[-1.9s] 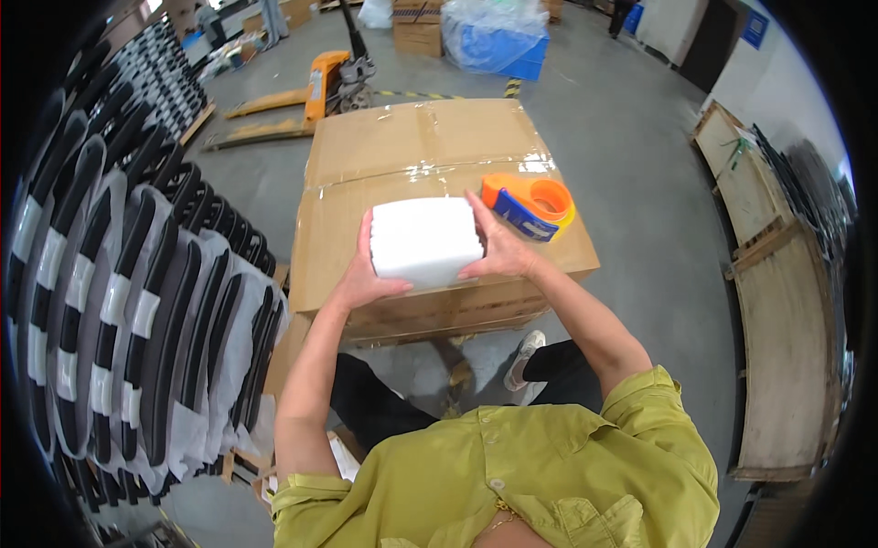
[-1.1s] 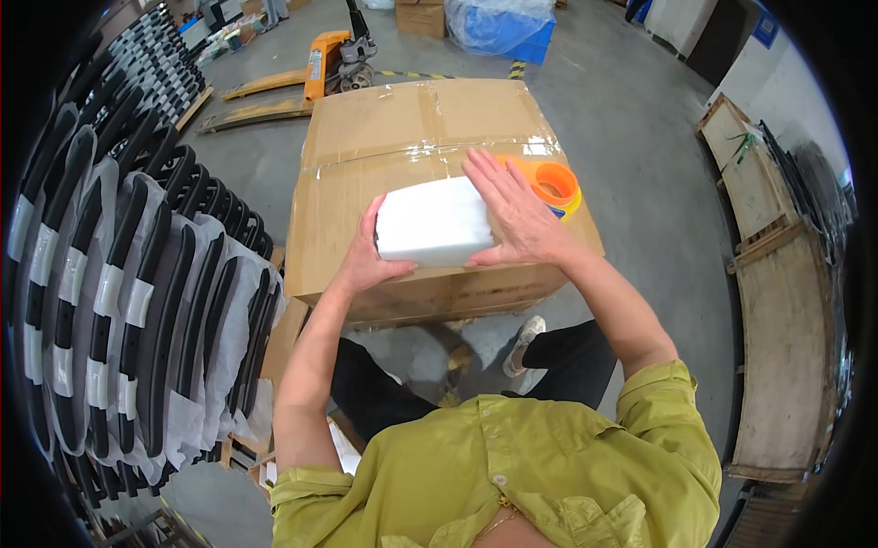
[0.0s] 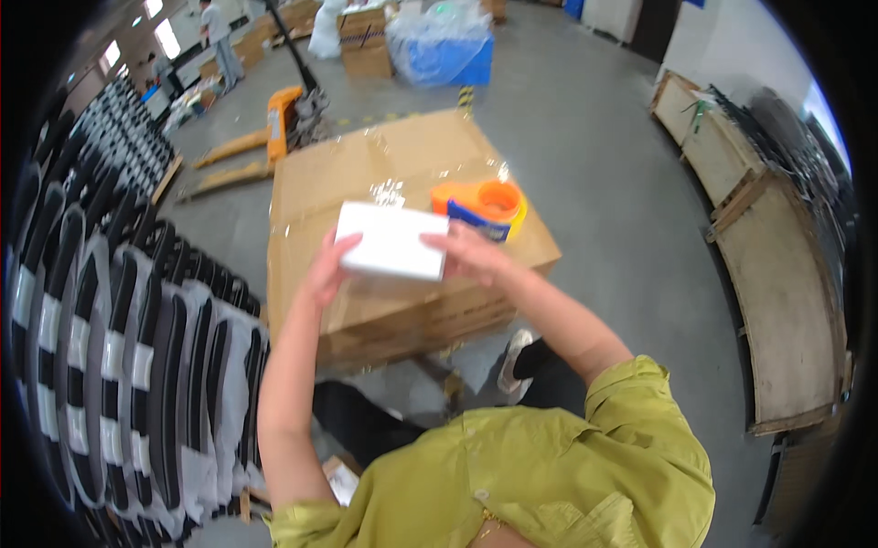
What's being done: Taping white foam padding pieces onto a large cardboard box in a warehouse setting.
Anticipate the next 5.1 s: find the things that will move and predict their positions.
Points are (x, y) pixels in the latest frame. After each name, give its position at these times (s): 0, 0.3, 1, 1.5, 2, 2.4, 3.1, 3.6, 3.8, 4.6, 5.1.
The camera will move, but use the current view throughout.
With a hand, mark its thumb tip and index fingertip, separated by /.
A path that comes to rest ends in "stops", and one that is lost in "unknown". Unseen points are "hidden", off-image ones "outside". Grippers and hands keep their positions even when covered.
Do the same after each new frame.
stack of white foam sheets: (392, 241) (400, 240) (399, 221) (406, 224) (413, 238) (419, 243) (423, 236) stops
left hand: (359, 235)/(357, 226) (378, 217)/(373, 219) (377, 225)/(372, 219) (376, 220)/(378, 221) (381, 215)/(381, 215) (379, 213)/(382, 214) (309, 274)/(298, 266) (342, 301)/(319, 282) (338, 298)/(315, 284) (277, 316)/(278, 316) (399, 284)/(401, 222)
right hand: (422, 238)/(423, 234) (475, 284)/(477, 271) (476, 424)/(472, 420) (481, 415)/(476, 409) (494, 351)/(484, 336) (513, 319)/(503, 303) (491, 226)/(499, 206) (478, 231)/(494, 216) (476, 229)/(493, 214) (543, 212)/(535, 227) (491, 216)/(494, 189)

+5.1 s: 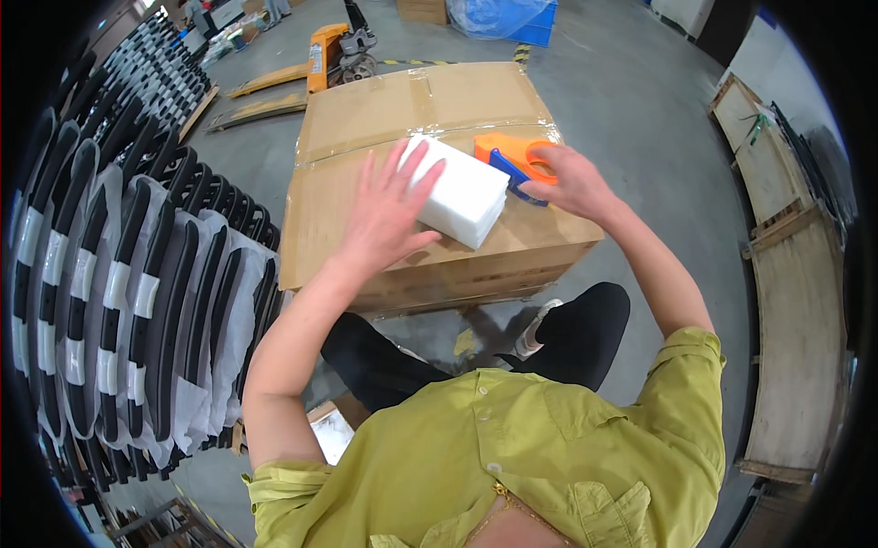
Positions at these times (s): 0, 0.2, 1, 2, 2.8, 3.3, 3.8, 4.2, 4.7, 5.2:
orange and blue tape dispenser: (519, 166) (515, 167) (537, 147) (575, 239) (585, 225) (563, 235) (557, 279) (556, 314) (555, 270) (635, 251)
white foam sheet: hidden hidden hidden hidden (468, 174) (468, 174) (459, 197) (395, 192) (606, 401) (328, 89)
left hand: (423, 233)/(434, 166) (423, 226)/(401, 147) (471, 229)/(474, 174) (529, 185)/(538, 187) (448, 123)/(439, 120) (425, 137)/(398, 108) (457, 208)/(496, 232) (434, 203)/(456, 205) (525, 325)/(539, 309) (306, 107)/(304, 88)
right hand: (534, 176)/(541, 148) (521, 167)/(526, 148) (535, 181)/(555, 171) (605, 297)/(587, 253) (617, 235)/(595, 232) (583, 233)/(567, 237) (591, 291)/(570, 290) (582, 353)/(575, 331) (596, 311)/(584, 311) (665, 260)/(650, 263)

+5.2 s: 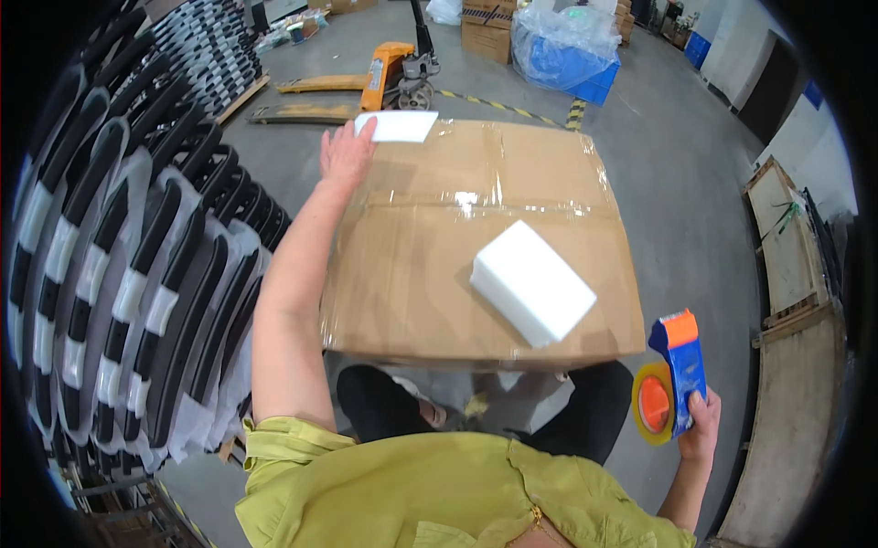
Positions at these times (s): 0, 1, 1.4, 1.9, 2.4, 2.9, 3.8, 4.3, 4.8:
orange and blue tape dispenser: (672, 377) (687, 374) (683, 374) (645, 401) (635, 412) (624, 395) (620, 360) (603, 414) (605, 435)
white foam sheet: hidden hidden hidden hidden hidden hidden (533, 281) (515, 330) (512, 307)
left hand: (370, 141)/(371, 118) (413, 144)/(399, 132) (516, 287)/(534, 246) (625, 355)/(627, 351) (608, 377)/(618, 376) (595, 337)/(592, 342) (492, 239)/(468, 210) (541, 345)/(545, 330) (547, 375)/(550, 353)
right hand: (696, 394)/(682, 388) (707, 386)/(695, 381) (700, 401)/(686, 387) (665, 447)/(657, 417) (655, 460)/(644, 423) (648, 438)/(633, 405) (645, 368)/(624, 357) (622, 444)/(612, 424) (627, 466)/(614, 446)

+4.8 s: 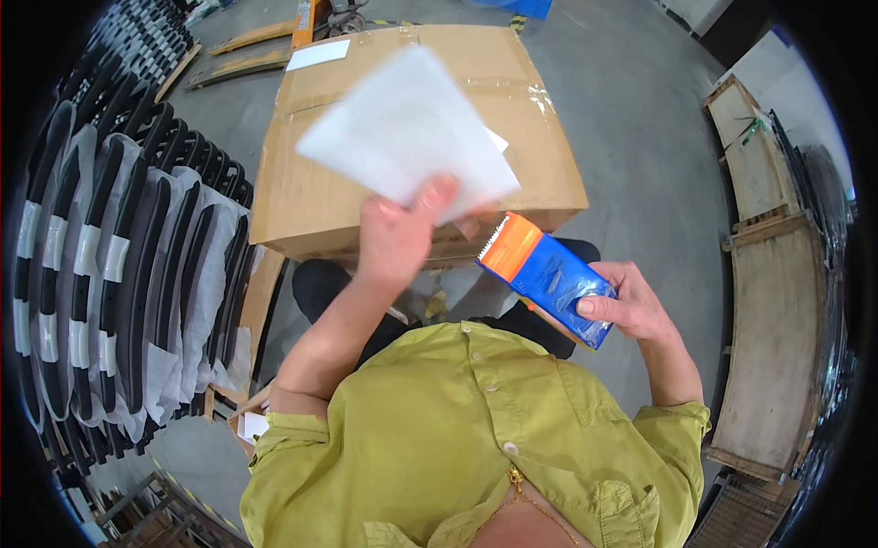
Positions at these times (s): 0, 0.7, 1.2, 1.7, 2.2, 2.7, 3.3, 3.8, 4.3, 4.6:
orange and blue tape dispenser: (549, 277) (610, 217) (599, 219) (594, 229) (583, 254) (589, 231) (540, 191) (526, 238) (534, 268) (509, 254)
white foam sheet: (409, 137) (309, 76) (320, 82) (314, 74) stops
white foam sheet: hidden hidden hidden hidden hidden hidden (448, 144) (420, 185) (360, 157) (530, 412)
left hand: (450, 189)/(457, 177) (293, 94)/(291, 73) (322, 89)/(307, 78) (419, 83)/(421, 71) (536, 190)/(546, 197) (483, 116)/(479, 127) (420, 104)/(408, 75) (430, 190)/(460, 196) (392, 172)/(410, 169) (496, 322)/(516, 308)
right hand: (582, 308)/(566, 295) (640, 228)/(624, 229) (629, 227)/(613, 231) (625, 265)/(608, 245) (614, 305)/(606, 276) (622, 270)/(602, 247) (559, 192)/(547, 202) (559, 256)/(543, 249) (569, 301)/(557, 286) (525, 264)/(521, 272)

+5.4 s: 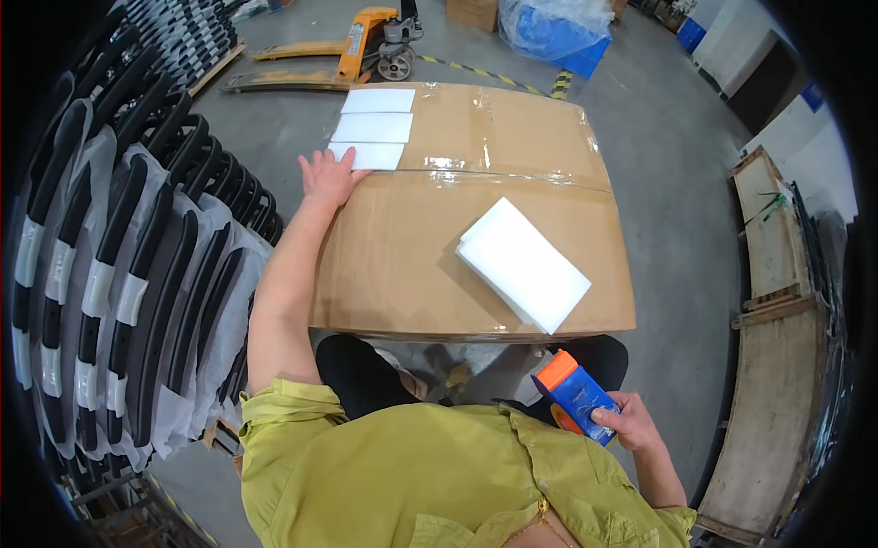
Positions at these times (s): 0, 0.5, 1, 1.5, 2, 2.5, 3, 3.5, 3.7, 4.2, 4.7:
orange and blue tape dispenser: (576, 397) (585, 402) (613, 407) (619, 400) (631, 357) (607, 354) (565, 393) (567, 407) (540, 389) (554, 406) (574, 409)
white foam sheet: hidden hidden hidden hidden (538, 271) (520, 273) (442, 272) (443, 285) (593, 474) (356, 196) (359, 191)
left hand: (364, 173)/(350, 151) (375, 163)/(351, 129) (605, 371)/(602, 365) (600, 353)/(594, 362) (535, 230)/(521, 220) (455, 262)/(451, 254) (483, 319)/(497, 305) (496, 352)/(491, 338) (546, 463)/(562, 459) (335, 221)/(331, 193) (353, 215)/(332, 186)
right hand: (592, 413)/(587, 413) (601, 423)/(596, 412) (628, 452)/(625, 419) (636, 444)/(630, 415) (658, 389)/(637, 362) (627, 371)/(609, 354) (587, 429)/(579, 408) (590, 432)/(577, 410) (563, 408)/(550, 400) (568, 419)/(566, 416) (588, 430)/(586, 423)

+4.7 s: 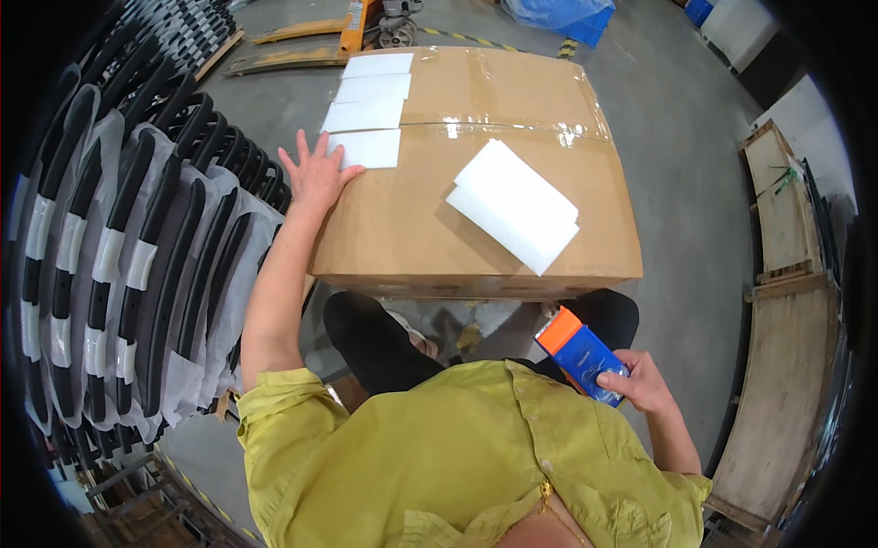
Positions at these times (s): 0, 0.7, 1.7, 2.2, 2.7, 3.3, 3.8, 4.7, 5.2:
orange and blue tape dispenser: (582, 358) (608, 347) (599, 282) (587, 284) (580, 338) (574, 303) (585, 353) (583, 362) (581, 363)
white foam sheet: hidden hidden (524, 209) (495, 232) (432, 225) (578, 436) (351, 187) stops
left hand: (357, 170)/(336, 145) (590, 299)/(592, 305) (497, 189)/(488, 174) (487, 258)/(500, 263) (462, 235)/(473, 223) (560, 386)/(569, 368) (345, 209)/(331, 177) (357, 205)/(341, 188) (350, 191)/(342, 169)
right hand: (597, 378)/(595, 374) (624, 399)/(628, 361) (618, 309)/(611, 290) (605, 305)/(594, 289) (600, 382)/(596, 349) (587, 331)/(581, 332) (605, 367)/(596, 360) (600, 378)/(594, 373) (599, 381)/(594, 376)

